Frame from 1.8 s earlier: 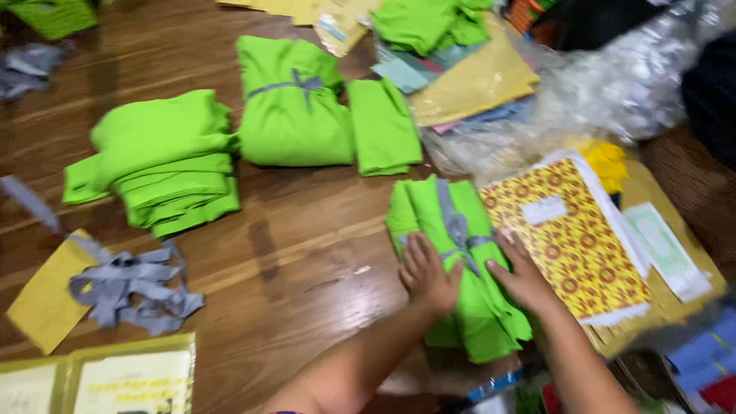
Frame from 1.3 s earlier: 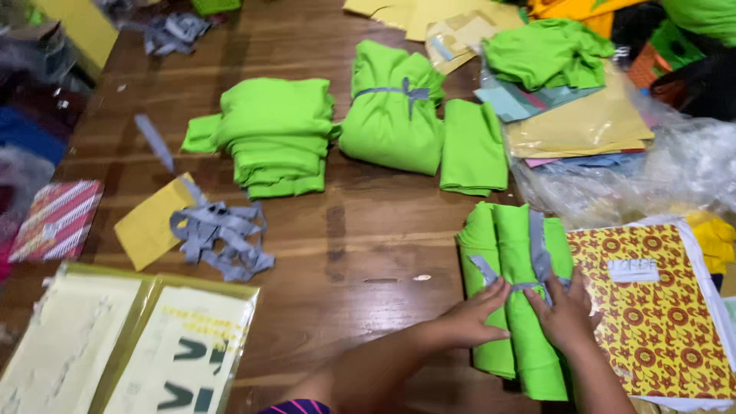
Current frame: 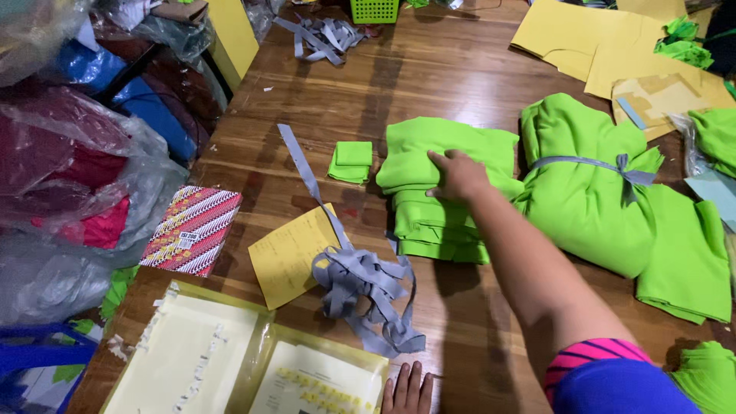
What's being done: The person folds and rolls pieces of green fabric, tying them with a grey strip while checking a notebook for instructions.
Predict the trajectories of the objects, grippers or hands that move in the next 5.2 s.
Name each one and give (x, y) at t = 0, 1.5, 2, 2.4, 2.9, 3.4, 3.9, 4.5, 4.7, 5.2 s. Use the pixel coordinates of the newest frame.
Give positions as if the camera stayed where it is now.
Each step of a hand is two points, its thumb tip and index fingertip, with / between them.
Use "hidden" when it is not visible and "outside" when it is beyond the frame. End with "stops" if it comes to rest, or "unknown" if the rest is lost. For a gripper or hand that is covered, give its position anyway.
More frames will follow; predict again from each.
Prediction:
green fabric body panels: (446, 155) outside outside outside outside outside outside outside outside outside
left hand: (426, 389)/(429, 373) (448, 411)/(431, 376) outside outside outside outside outside/(444, 378) outside outside outside
right hand: (428, 197)/(429, 152) outside outside outside outside outside outside outside outside outside

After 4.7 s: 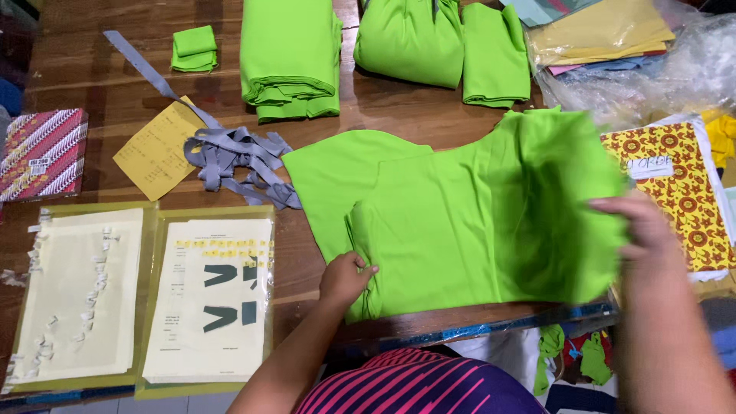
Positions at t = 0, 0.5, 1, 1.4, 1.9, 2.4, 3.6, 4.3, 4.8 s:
green fabric body panels: (489, 219) (414, 235) (406, 230) (404, 237) (401, 237) (408, 197) (391, 215) (385, 206) (365, 200)
green fabric sleeve pieces: (333, 178) (333, 178) (333, 178) (333, 178) (333, 178) (333, 178) (459, 207) (458, 223) (440, 225)
left hand: (375, 267)/(360, 269) (313, 257)/(322, 252) (322, 267)/(312, 269) (330, 259)/(321, 256) (352, 265)/(343, 278) (443, 313)/(382, 241) (327, 267)/(346, 253) (358, 264)/(371, 238) (409, 266)/(416, 248)
right hand: (585, 209)/(583, 195) (416, 251)/(418, 237) (425, 234)/(424, 222) (349, 281)/(345, 248) (349, 331)/(346, 263) (417, 155)/(416, 162) (483, 237)/(484, 238) (477, 231)/(481, 227) (454, 253)/(455, 248)

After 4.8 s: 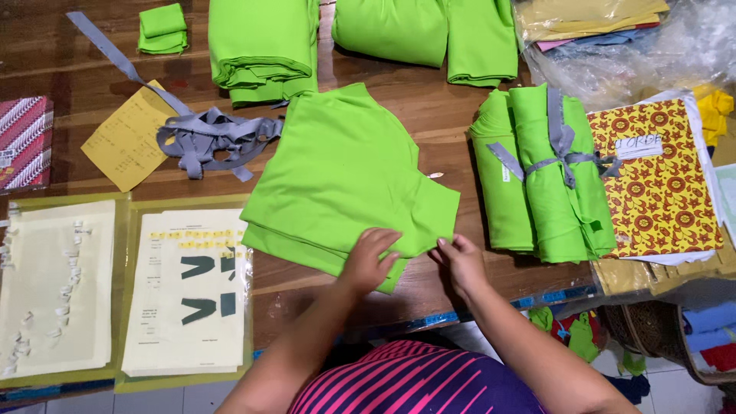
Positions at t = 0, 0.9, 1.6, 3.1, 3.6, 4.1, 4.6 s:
green fabric sleeve pieces: (423, 210) (392, 210) stops
small yellow sticker: hidden hidden hidden hidden (365, 211) (352, 208) (350, 211)
left hand: (392, 253)/(398, 234) (323, 234)/(324, 235) (329, 250)/(322, 220) (328, 270)/(319, 247) (339, 272)/(328, 238) (338, 273)/(332, 236) (287, 289)/(269, 270)
right hand: (438, 239)/(440, 233) (441, 240)/(453, 228) (351, 245)/(344, 228) (267, 266)/(267, 264) (364, 213)/(365, 211) (352, 213)/(357, 202) (267, 251)/(261, 248)

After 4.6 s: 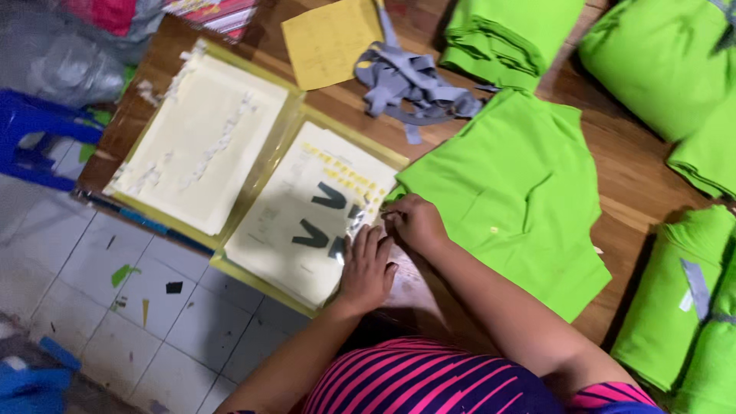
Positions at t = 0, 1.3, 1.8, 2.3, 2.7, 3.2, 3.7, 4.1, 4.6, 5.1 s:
green fabric body panels: (512, 201) (512, 201) (512, 201) (512, 201) (509, 207) (515, 209) (514, 210) (516, 214) (538, 226) (522, 237)
green fabric sleeve pieces: (546, 253) (546, 253) (546, 253) (546, 253) (555, 273) hidden hidden hidden hidden (570, 303)
left hand: (399, 267)/(392, 239) (440, 284)/(451, 257) (487, 322)/(510, 305) (466, 242)/(468, 211) (467, 235)/(459, 234) (425, 191)/(421, 161) (420, 183)/(408, 167) (434, 169)/(420, 165) (486, 265)/(484, 257) (493, 213)/(492, 219)
right hand: (392, 217)/(388, 211) (536, 264)/(537, 264) (533, 262)/(541, 262) (521, 248)/(527, 243) (484, 227)/(479, 212) (586, 291)/(572, 280) (506, 307)/(509, 302) (544, 299)/(542, 292) (627, 308)/(597, 298) (546, 349)/(536, 320)

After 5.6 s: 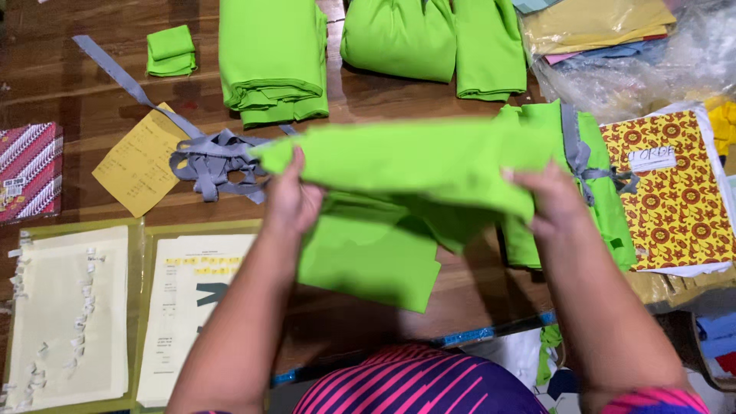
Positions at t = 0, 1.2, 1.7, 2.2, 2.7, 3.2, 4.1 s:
green fabric body panels: (370, 251) (385, 249) (464, 262) (533, 105) (375, 174) (394, 209) (399, 208)
green fabric sleeve pieces: (408, 161) (379, 187) (327, 259) (393, 248) (380, 265) (378, 264) (394, 231)
left hand: (298, 158)/(308, 150) (341, 199)/(331, 200) (341, 252)/(342, 260) (339, 280)/(336, 262) (353, 292)/(352, 275) (338, 273)/(350, 266) (353, 211)/(355, 205)
right hand: (497, 179)/(500, 154) (386, 284)/(374, 276) (526, 247)/(479, 237) (618, 65)/(574, 1) (411, 145)/(396, 138) (393, 277)/(393, 272) (454, 210)/(471, 206)

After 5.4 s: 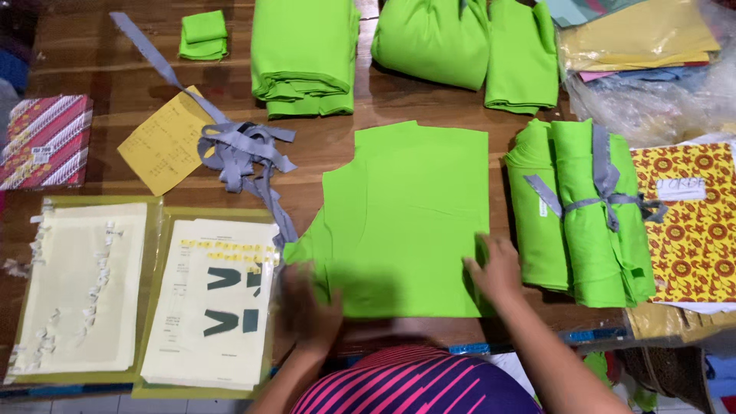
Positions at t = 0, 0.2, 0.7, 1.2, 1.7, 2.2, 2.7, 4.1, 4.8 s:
green fabric body panels: (408, 221) (391, 218) stops
left hand: (338, 291)/(313, 265) (372, 304)/(361, 267) (359, 316)/(340, 306) (349, 317)/(344, 288) (347, 313)/(338, 281) stops
right hand: (465, 261)/(480, 237) (420, 232)/(428, 206) (272, 274)/(267, 271) (276, 273)/(267, 271) (273, 275)/(253, 263) (389, 164)/(379, 148) (384, 163)/(368, 152) (381, 170)/(384, 151) (377, 171)/(382, 153)

